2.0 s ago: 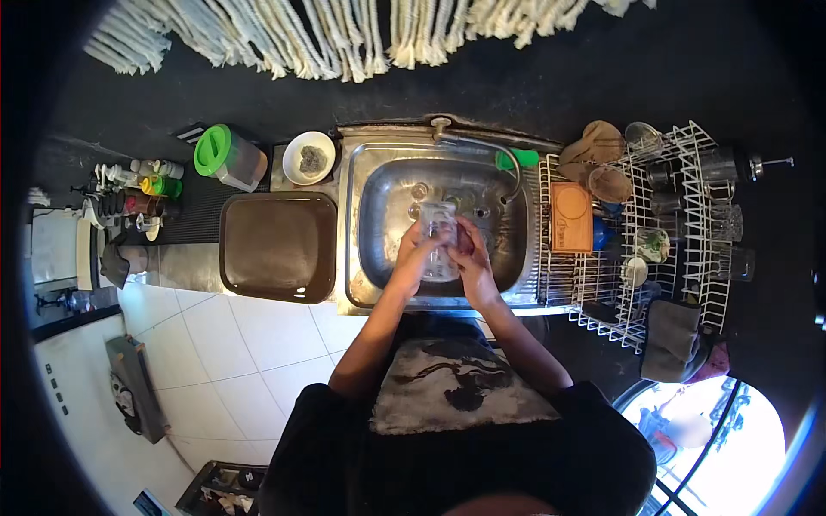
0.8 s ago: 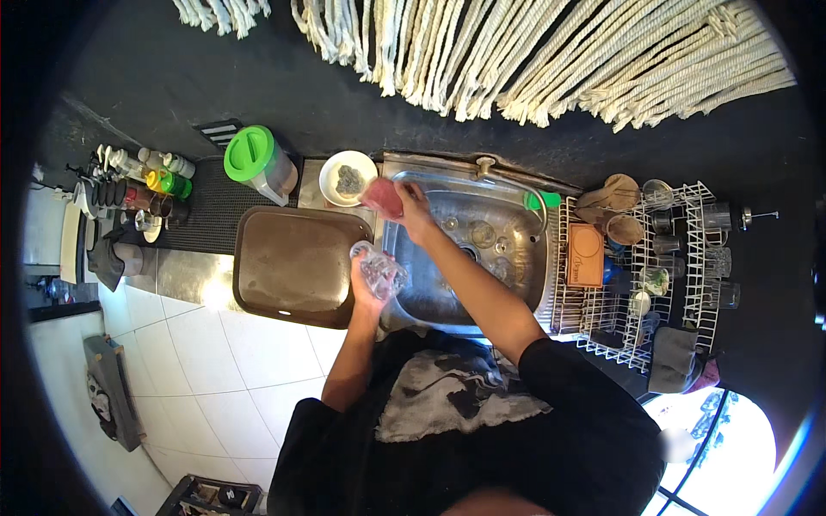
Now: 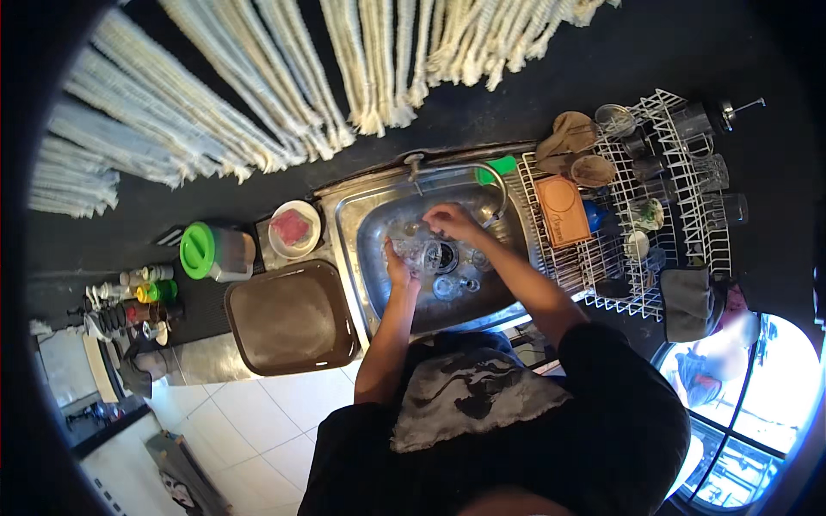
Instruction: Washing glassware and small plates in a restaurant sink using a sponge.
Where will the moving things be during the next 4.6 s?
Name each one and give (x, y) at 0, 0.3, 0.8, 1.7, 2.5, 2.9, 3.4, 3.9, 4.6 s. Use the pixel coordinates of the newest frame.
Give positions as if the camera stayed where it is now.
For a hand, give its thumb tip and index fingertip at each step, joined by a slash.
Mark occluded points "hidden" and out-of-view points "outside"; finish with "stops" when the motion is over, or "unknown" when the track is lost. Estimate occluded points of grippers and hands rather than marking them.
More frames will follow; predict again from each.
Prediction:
tall clear drinking glass: (413, 250) (439, 240) (420, 245) (442, 254) (447, 248) stops
left hand: (386, 238)/(407, 236) (416, 219)/(426, 223) (400, 230)/(406, 226) (427, 238)/(437, 243) (454, 233)/(443, 230) (439, 251)/(438, 245) (424, 244)/(431, 242) (449, 250)/(442, 241) (441, 252)/(436, 241)
right hand: (429, 220)/(427, 219) (457, 227)/(451, 229) (425, 245)/(416, 237) (446, 257)/(444, 254) (472, 250)/(466, 239) (465, 251)/(463, 246) (453, 255)/(455, 251) (470, 242)/(462, 243) (465, 219)/(455, 248)

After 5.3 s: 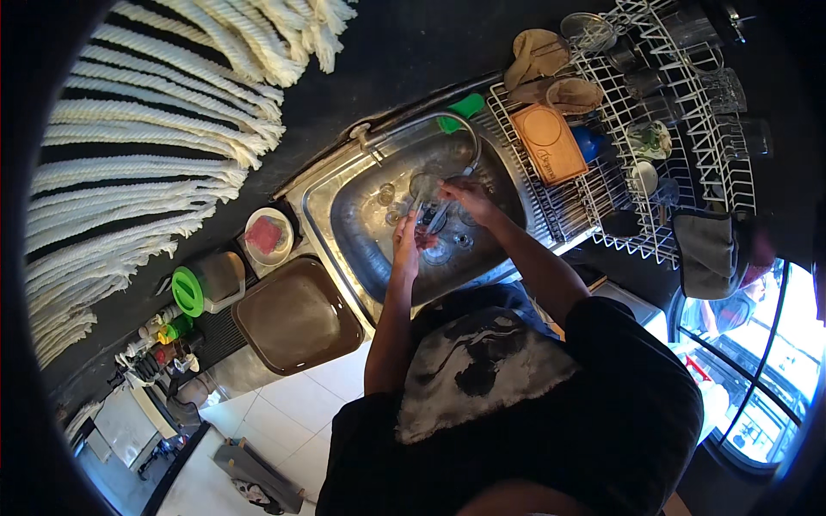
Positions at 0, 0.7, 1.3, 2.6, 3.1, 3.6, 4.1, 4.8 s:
tall clear drinking glass: (430, 212) (444, 215) (434, 225) (431, 209) (437, 201) (415, 199) (432, 202) (451, 215)
left hand: (410, 214)/(422, 213) (403, 226)/(419, 229) (396, 221)/(416, 229) (431, 236)/(411, 215) (422, 226)/(417, 219) (414, 213)/(403, 216) (435, 209)/(417, 207) (455, 181)/(443, 187)
right hand: (439, 186)/(439, 194) (443, 205)/(432, 197) (429, 227)/(422, 220) (452, 185)/(444, 184) (455, 186)/(446, 179) (448, 173)/(430, 169) (460, 180)/(438, 181) (475, 210)/(452, 213)

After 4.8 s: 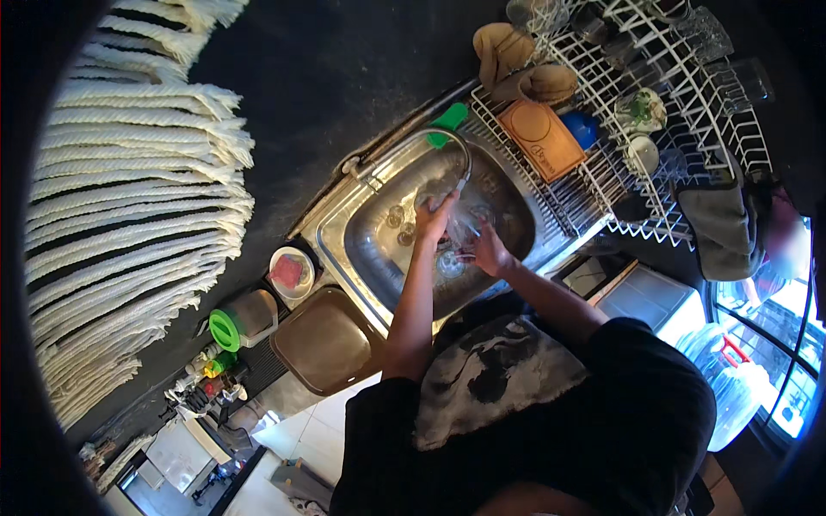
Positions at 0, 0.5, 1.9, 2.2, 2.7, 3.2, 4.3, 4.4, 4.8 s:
tall clear drinking glass: (458, 228) (425, 244) (425, 248) (428, 249) (651, 201) (771, 138) (771, 153) stops
left hand: (453, 196)/(446, 203) (406, 247)/(431, 241) (434, 247)/(409, 243) (447, 253)/(418, 237) (414, 217)/(391, 200) (409, 228)/(400, 224) (396, 185)/(374, 184) (400, 186)/(377, 181) (455, 244)/(426, 233)
right hand: (481, 219)/(461, 226) (427, 236)/(434, 211) (443, 256)/(433, 227) (440, 267)/(435, 233) (606, 229)/(635, 188) (759, 141)/(773, 125) (756, 204)/(770, 190) (679, 230)/(679, 217) (515, 278)/(509, 263)

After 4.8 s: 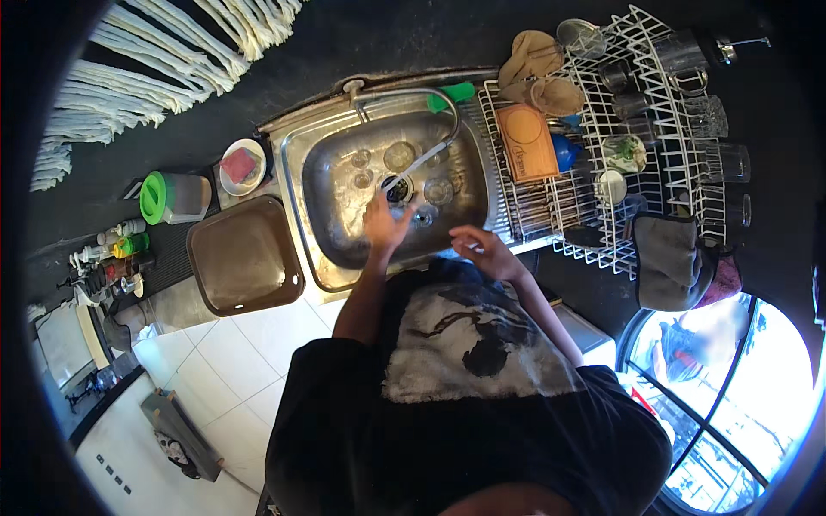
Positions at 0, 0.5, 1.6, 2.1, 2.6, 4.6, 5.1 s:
pink sponge: (239, 164) (239, 164) (239, 164) (239, 164) (243, 169) (342, 184) (338, 182)
short clear glass: (385, 212) (380, 200) (388, 197) (359, 217) (327, 248) (335, 178) (328, 176)
left hand: (404, 207)/(382, 185) (381, 202)/(371, 189) (371, 183)/(381, 188) (382, 222)/(363, 216) (342, 236)/(328, 236) (319, 159)/(332, 171) (321, 159)/(325, 170)
right hand: (457, 250)/(455, 235) (450, 212)/(444, 207) (453, 199)/(446, 201) (333, 190)/(327, 177) (244, 180)/(238, 166) (344, 174)/(342, 179) (334, 186)/(330, 175)

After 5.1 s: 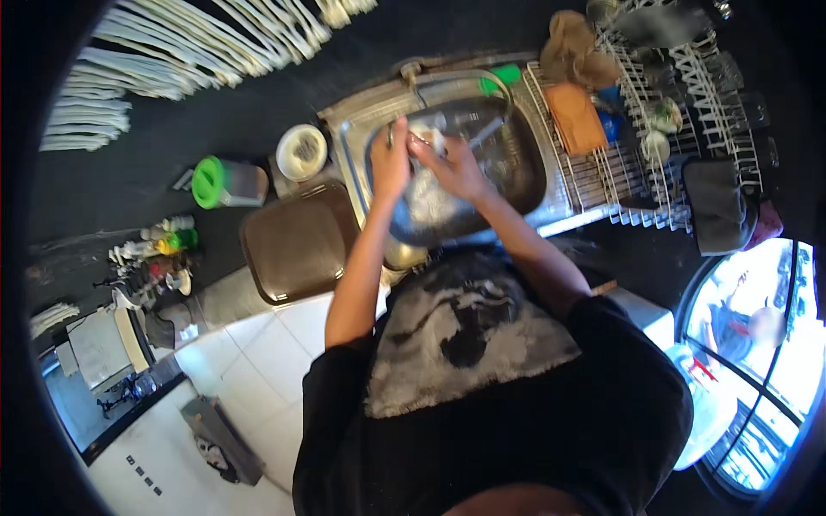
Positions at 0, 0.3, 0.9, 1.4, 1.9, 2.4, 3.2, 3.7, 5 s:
pink sponge: (425, 142) (439, 171) (474, 171) (473, 178) (466, 170) (461, 174) (446, 180) (503, 181) (481, 184)
short clear glass: (412, 139) (425, 166) (469, 169) (468, 176) (463, 169) (457, 172) (438, 181) (498, 181) (475, 183)
left hand: (405, 123)/(407, 136) (425, 152)/(418, 153) (403, 227)/(427, 235) (449, 253)/(458, 255) (450, 247)/(459, 262) (432, 207)/(440, 217) (438, 178)/(443, 165) (434, 164)/(438, 176) (419, 281)/(417, 280)
right hand: (421, 145)/(414, 138) (440, 157)/(431, 154) (485, 166)/(479, 164) (485, 171)/(477, 168) (477, 165)/(470, 161) (470, 170)/(462, 165) (446, 170)/(441, 170) (509, 170)/(506, 170) (486, 169)/(489, 175)

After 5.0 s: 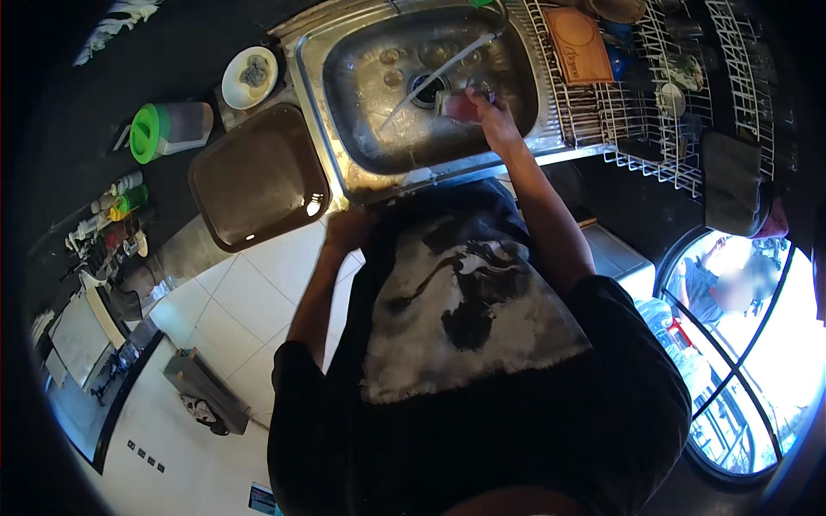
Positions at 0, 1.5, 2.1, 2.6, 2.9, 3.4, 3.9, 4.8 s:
pink sponge: (463, 107) (487, 115) (461, 66) (390, 93) (406, 104) (322, 80) (251, 79) (251, 79)
short clear glass: (456, 106) (403, 91) (411, 93) (377, 106) (386, 88) (331, 144) (365, 129) (400, 122)
left hand: (389, 216)/(386, 213) (395, 86)/(383, 91) (421, 99)/(404, 90) (391, 117)/(374, 92) (388, 96)/(366, 77) (340, 133)/(325, 136) (366, 126)/(353, 123) (380, 106)/(391, 115)
right hand: (470, 90)/(473, 98) (477, 98)/(476, 103) (436, 68)/(444, 58) (375, 101)/(372, 81) (405, 68)/(390, 74) (328, 65)/(322, 65) (384, 119)/(393, 112) (392, 122)/(391, 115)

